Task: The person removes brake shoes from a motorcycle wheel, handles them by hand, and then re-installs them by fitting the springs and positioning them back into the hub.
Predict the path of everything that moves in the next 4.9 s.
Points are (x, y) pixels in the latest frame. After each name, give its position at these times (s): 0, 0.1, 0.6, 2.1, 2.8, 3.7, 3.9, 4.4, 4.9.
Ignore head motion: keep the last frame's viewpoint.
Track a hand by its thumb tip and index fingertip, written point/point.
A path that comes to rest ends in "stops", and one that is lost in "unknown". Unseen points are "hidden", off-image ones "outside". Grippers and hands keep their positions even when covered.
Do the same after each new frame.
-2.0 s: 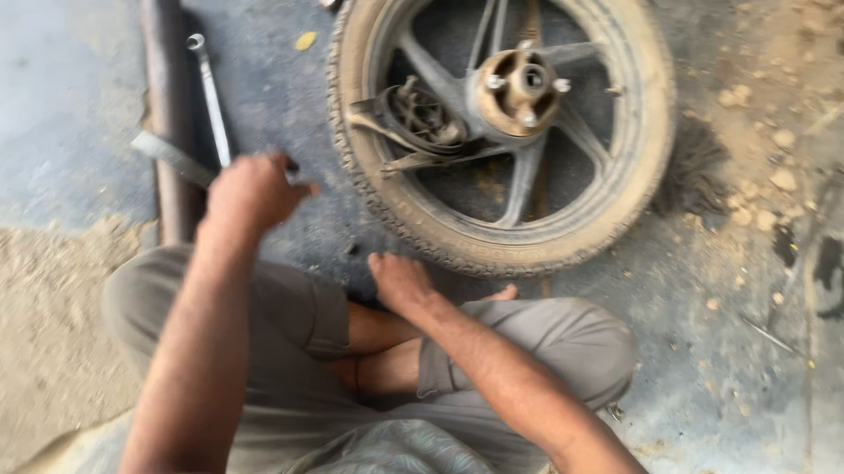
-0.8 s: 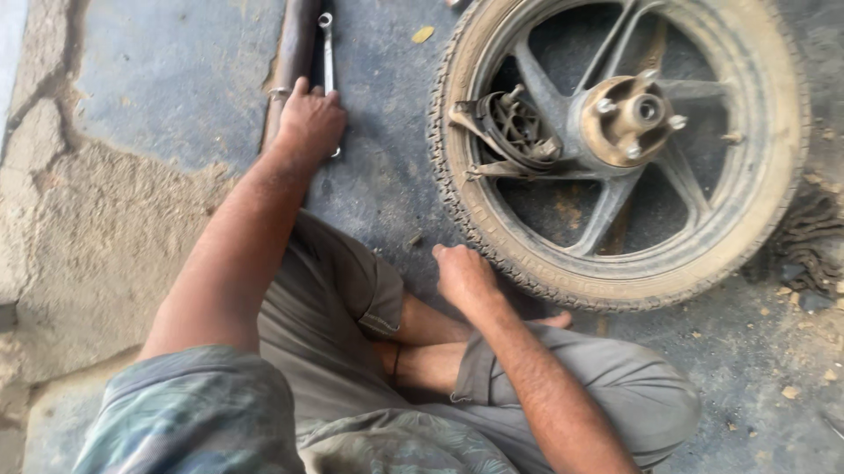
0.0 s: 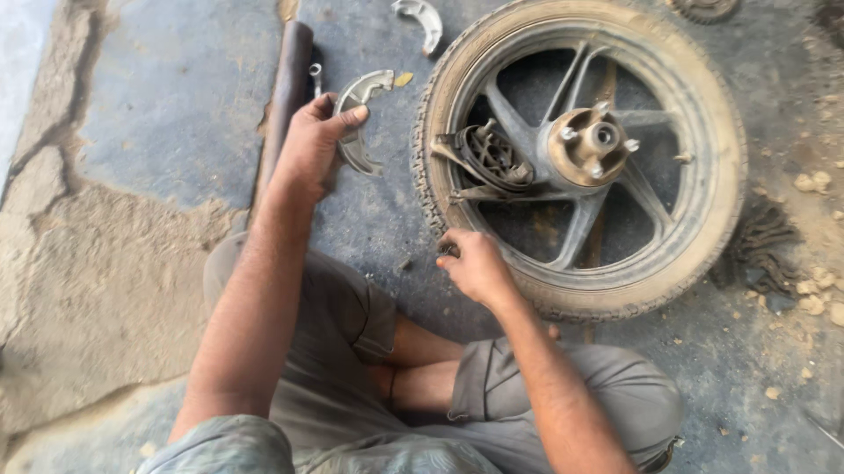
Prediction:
curved silver brake shoe: (346, 121) (356, 109) (417, 89) (467, 150) (461, 175) (465, 206) (468, 208) (459, 214) (457, 219)
small dark coil spring: (448, 248) (459, 238) (512, 212) hidden (509, 211) (499, 206) (503, 209) (510, 210) (501, 204)
left hand: (361, 113)/(355, 104) (376, 112)/(370, 101) (436, 126)/(423, 114) (464, 174)/(477, 140) (461, 179)/(467, 167) (483, 205)/(484, 196) (484, 206)/(489, 200) (481, 206)/(489, 199) (487, 201)/(498, 200)
right hand: (440, 260)/(441, 245) (447, 248)/(447, 236) (501, 216)/(507, 203) (478, 214)/(470, 212) (509, 219)/(517, 205) (499, 215)/(508, 208) (499, 213)/(509, 209) (511, 219)/(514, 206) (501, 210)/(502, 196)

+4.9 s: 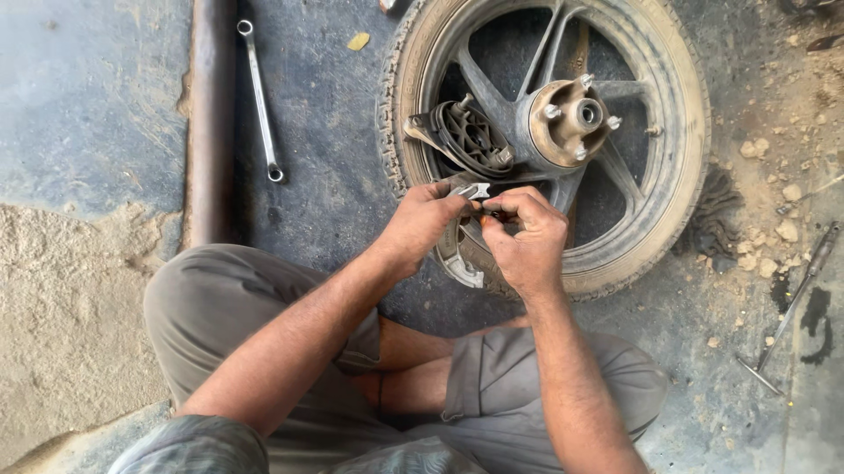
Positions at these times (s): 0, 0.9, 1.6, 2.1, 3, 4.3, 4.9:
curved silver brake shoe: (448, 240) (290, 128) (411, 59) (373, 139) (458, 160) (454, 180) (442, 184)
curved silver brake shoe: (390, 4) outside (411, 26) (457, 118) (519, 170) (534, 168) (528, 171)
small dark coil spring: (485, 208) (299, 66) outside (442, 53) (486, 149) (496, 155) (487, 152)
left hand: (466, 203)/(476, 199) (282, 67)/(291, 67) (404, 5)/(419, 8) (366, 128)/(365, 110) (478, 148)/(481, 131) (478, 155)/(482, 152) (469, 139)/(475, 145)
right hand: (486, 214)/(487, 201) outside unknown

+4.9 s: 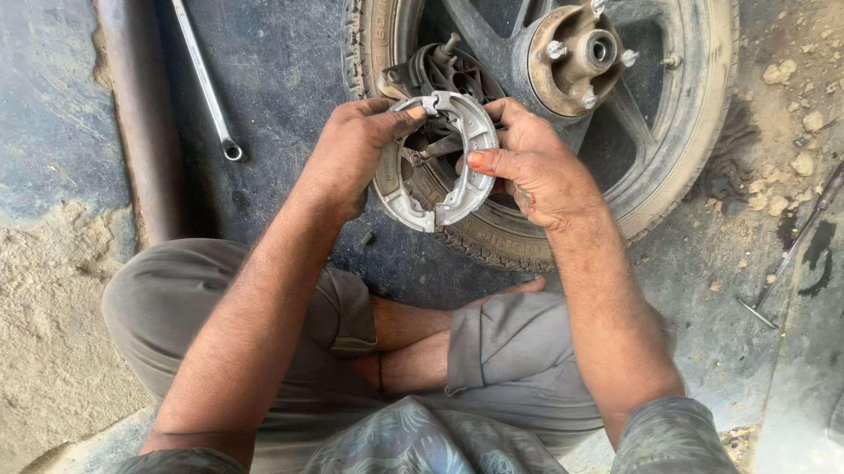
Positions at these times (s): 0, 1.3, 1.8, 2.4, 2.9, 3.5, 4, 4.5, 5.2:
curved silver brake shoe: (386, 171) (385, 174) (393, 175) (391, 184) (391, 186) (391, 183) (388, 179) (392, 183) (296, 170)
curved silver brake shoe: (481, 155) (476, 165) (481, 156) (480, 181) (477, 179) (477, 178) (476, 169) (479, 171) (380, 136)
left hand: (409, 114)/(420, 115) (411, 104)/(416, 92) (420, 111)/(420, 108) (418, 115)/(422, 116) (420, 120)/(426, 120) (420, 117)/(426, 115) (423, 120)/(422, 115) (426, 120)/(424, 124) (345, 114)/(346, 96)
right hand: (472, 155)/(472, 119) (471, 163)/(469, 126) (474, 153)/(475, 119) (473, 121)/(462, 121) (472, 123)/(463, 115) (469, 119)/(463, 110) (463, 117)/(453, 102) (451, 119)/(443, 101) (453, 104)/(453, 109)

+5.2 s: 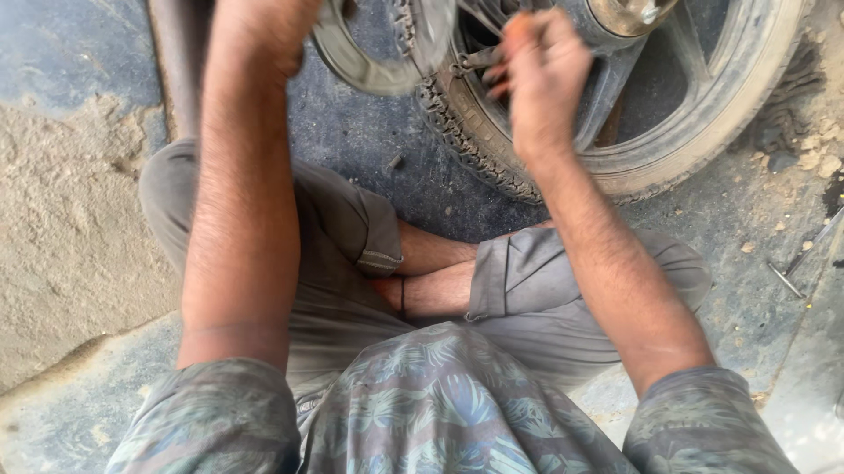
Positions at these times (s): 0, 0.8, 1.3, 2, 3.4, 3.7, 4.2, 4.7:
curved silver brake shoe: (336, 50) outside (362, 49) (355, 48) (324, 90) (324, 94) (320, 96) (329, 99)
curved silver brake shoe: (433, 26) outside outside outside (453, 12) stops
small dark coil spring: (394, 162) (459, 69) (399, 51) (386, 63) (381, 104) (374, 108) (368, 112) (354, 117)
right hand: (513, 19)/(510, 32) (463, 70)/(458, 54) (438, 26)/(412, 25) (431, 31)/(404, 34) (422, 98)/(412, 80) (414, 80)/(405, 60) (412, 89)/(404, 68) (401, 104)/(395, 81)

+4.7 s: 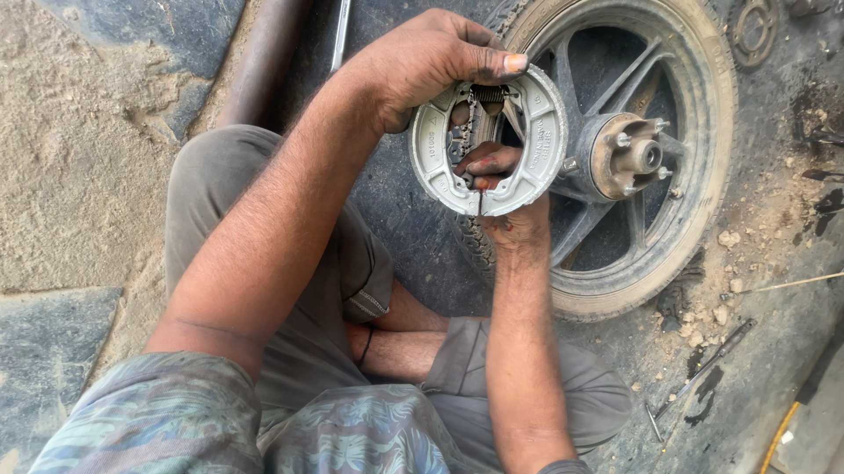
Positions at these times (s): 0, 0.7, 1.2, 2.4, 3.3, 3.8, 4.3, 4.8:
curved silver brake shoe: (426, 153) (428, 149) (417, 150) (444, 94) (460, 103) (475, 103) (480, 104) (488, 112)
curved silver brake shoe: (546, 142) (542, 140) (519, 158) (529, 139) (557, 155) (564, 166) (562, 166) (557, 170)
small dark coil spring: (487, 93) (486, 96) (476, 111) (498, 91) (525, 102) (541, 111) (543, 115) (541, 125)
small dark coil spring: (468, 178) (476, 180) hidden (477, 159) (500, 164) (502, 172) (505, 171) (512, 168)
left hand: (522, 67)/(513, 70) (520, 76)/(512, 74) (511, 102)/(497, 99) (464, 160)/(463, 141) (478, 172)/(483, 152) (487, 179)/(495, 156) (488, 178)/(495, 151) (489, 172)/(485, 153)
right hand: (480, 182)/(482, 164) (502, 186)/(494, 162) (504, 197)/(478, 165) (506, 163)/(494, 155) (535, 181)/(519, 153) (536, 186)/(527, 157) (526, 179)/(530, 159) (516, 179)/(524, 176)

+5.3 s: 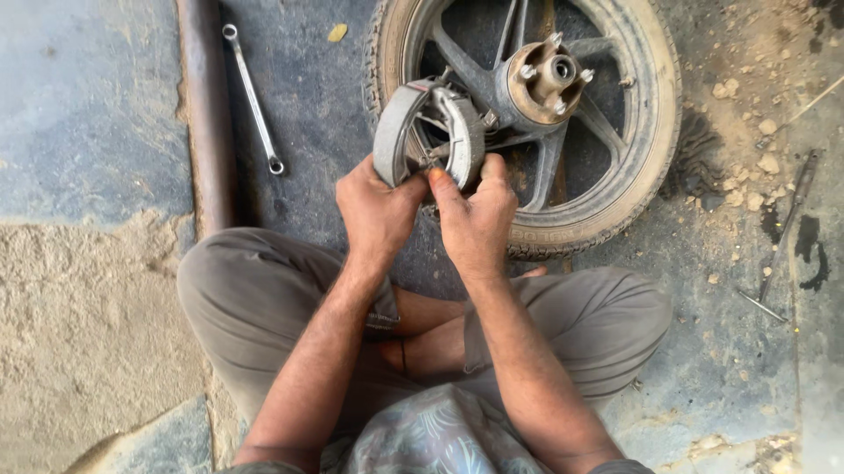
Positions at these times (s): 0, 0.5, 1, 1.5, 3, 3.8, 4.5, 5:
curved silver brake shoe: (468, 137) (460, 132) (462, 137) (455, 138) (462, 154) (462, 168) (455, 162) (453, 165)
left hand: (422, 171)/(411, 162) (419, 169)/(406, 159) (415, 166)/(404, 157) (414, 170)/(402, 165) (422, 185)/(408, 165) (426, 195)/(421, 169) (410, 183)/(413, 157) (409, 196)/(415, 158)
right hand: (435, 169)/(457, 162) (440, 140)/(469, 129) (441, 143)/(466, 142) (438, 147)/(463, 139) (441, 140)/(451, 131) (446, 143)/(447, 126) (456, 146)/(439, 125) (453, 151)/(434, 128)

